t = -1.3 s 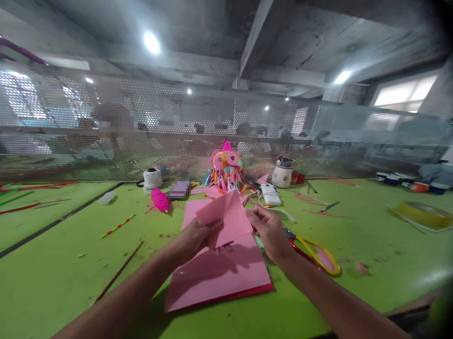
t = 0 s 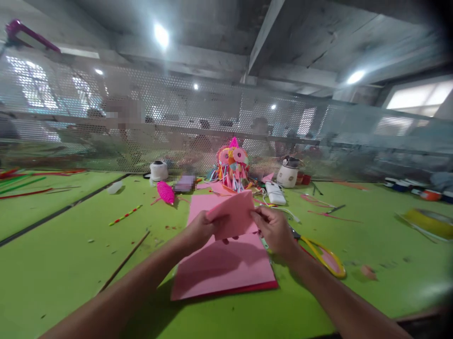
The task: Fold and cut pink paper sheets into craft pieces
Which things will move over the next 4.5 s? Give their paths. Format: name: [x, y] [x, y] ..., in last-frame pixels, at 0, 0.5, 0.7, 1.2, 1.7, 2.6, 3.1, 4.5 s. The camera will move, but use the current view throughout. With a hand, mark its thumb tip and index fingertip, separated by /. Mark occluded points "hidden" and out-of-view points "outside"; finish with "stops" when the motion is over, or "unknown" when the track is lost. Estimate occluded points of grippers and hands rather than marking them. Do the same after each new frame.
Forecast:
small folded pink paper: [232, 216] [234, 221] [235, 235] [224, 214] [222, 212] [237, 246] hidden [235, 253]
red and yellow handled scissors: [309, 247] [309, 247] [309, 247] [309, 247] [323, 249] [364, 255] [360, 252] [359, 250]
left hand: [233, 217]/[235, 225] [228, 219]/[227, 237] [234, 228]/[227, 249] [223, 216]/[219, 231] [220, 214]/[222, 218] [227, 241]/[224, 252] unknown
right hand: [250, 212]/[251, 222] [255, 215]/[251, 203] [259, 215]/[255, 213] [286, 222]/[284, 225] unknown

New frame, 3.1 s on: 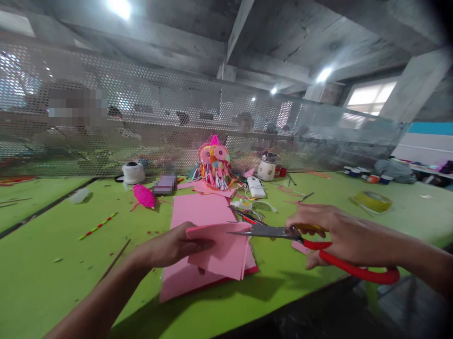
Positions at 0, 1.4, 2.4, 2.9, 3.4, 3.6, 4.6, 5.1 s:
small folded pink paper: hidden [219, 252] [219, 250] [218, 250] [218, 251] [218, 252] [216, 246] [205, 201]
red and yellow handled scissors: [311, 242] [311, 241] [308, 243] [309, 243] [308, 242] [308, 243] [313, 229] [259, 248]
right hand: [307, 269]/[287, 233] [304, 267]/[288, 232] [302, 270]/[288, 235] [302, 268]/[289, 235] [303, 268]/[288, 234] [303, 267]/[287, 233] [295, 244]/[285, 220] [250, 252]/[241, 235]

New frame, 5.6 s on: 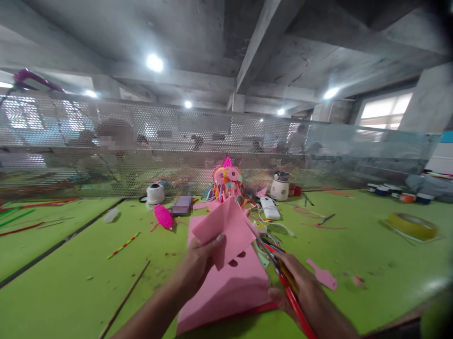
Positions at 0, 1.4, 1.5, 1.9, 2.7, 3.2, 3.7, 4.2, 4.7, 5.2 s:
small folded pink paper: [226, 231] [228, 232] [228, 232] [229, 233] [232, 239] [232, 240] [231, 241] [236, 247] [236, 248] [238, 252]
left hand: [228, 235]/[233, 239] [227, 238]/[230, 236] [228, 238]/[230, 235] [230, 240]/[232, 234] [229, 244]/[231, 247] [231, 243]/[232, 255] [231, 244]/[238, 244] [234, 249]/[237, 255] [234, 251]/[237, 265] [237, 255]/[242, 258]
right hand: [268, 291]/[266, 256] [275, 295]/[279, 260] [276, 295]/[279, 260] [280, 293]/[279, 263] [277, 293]/[278, 258] [278, 293]/[276, 266] [272, 291]/[276, 266] [268, 288]/[274, 261] stops

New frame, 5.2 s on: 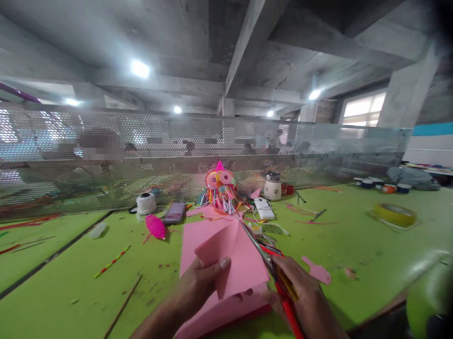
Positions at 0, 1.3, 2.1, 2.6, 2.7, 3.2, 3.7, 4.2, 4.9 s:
small folded pink paper: [233, 257] [220, 244] [223, 252] [227, 261] [228, 265] [228, 260] [229, 254] [227, 253] [229, 240]
red and yellow handled scissors: [276, 277] [281, 259] [272, 259] stops
left hand: [232, 260]/[237, 262] [215, 243]/[209, 250] [219, 253]/[220, 264] [222, 258]/[227, 270] [222, 262]/[227, 273] [221, 256]/[235, 243] [219, 254]/[228, 238] [219, 248]/[226, 242] [228, 250]/[233, 255]
right hand: [264, 290]/[269, 261] [283, 261]/[276, 251] [234, 248]/[234, 254] [234, 247]/[232, 248] [236, 249]/[235, 253] [239, 257]/[239, 258] [249, 256]/[235, 262] [250, 254]/[233, 261] [249, 247]/[232, 247]

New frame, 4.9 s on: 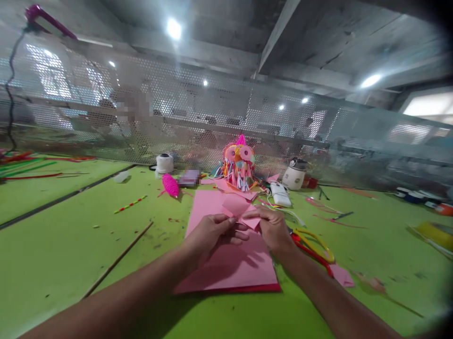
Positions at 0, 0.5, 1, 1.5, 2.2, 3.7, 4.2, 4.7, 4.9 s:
small folded pink paper: [240, 211] [238, 212] [236, 215] [236, 215] [235, 216] [248, 234] [244, 232] [240, 230] [239, 230]
left hand: [238, 220]/[242, 226] [235, 216]/[235, 224] [232, 221]/[232, 224] [234, 218]/[230, 224] [234, 216]/[229, 223] [245, 234]/[240, 239] [240, 225]/[234, 236] [237, 224]/[229, 236] [237, 225]/[228, 236]
right hand: [260, 223]/[243, 218] [257, 224]/[241, 221] [253, 227]/[237, 223] [252, 229]/[235, 222] [250, 232]/[232, 224] unknown

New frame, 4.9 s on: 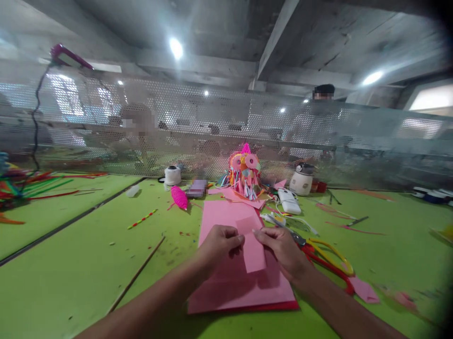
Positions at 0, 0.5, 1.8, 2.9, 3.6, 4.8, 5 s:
small folded pink paper: [251, 244] [252, 246] [249, 240] [247, 235] [242, 231] [256, 253] [257, 255]
left hand: [249, 238]/[241, 249] [251, 238]/[242, 247] [248, 232]/[240, 248] [245, 229]/[237, 244] [242, 225]/[231, 239] [255, 244]/[244, 257] [257, 246]/[245, 260]
right hand: [255, 233]/[258, 248] [257, 234]/[258, 247] [254, 232]/[256, 250] [250, 236]/[260, 255] [247, 239]/[261, 257] [265, 221]/[269, 242] [263, 222]/[269, 242]

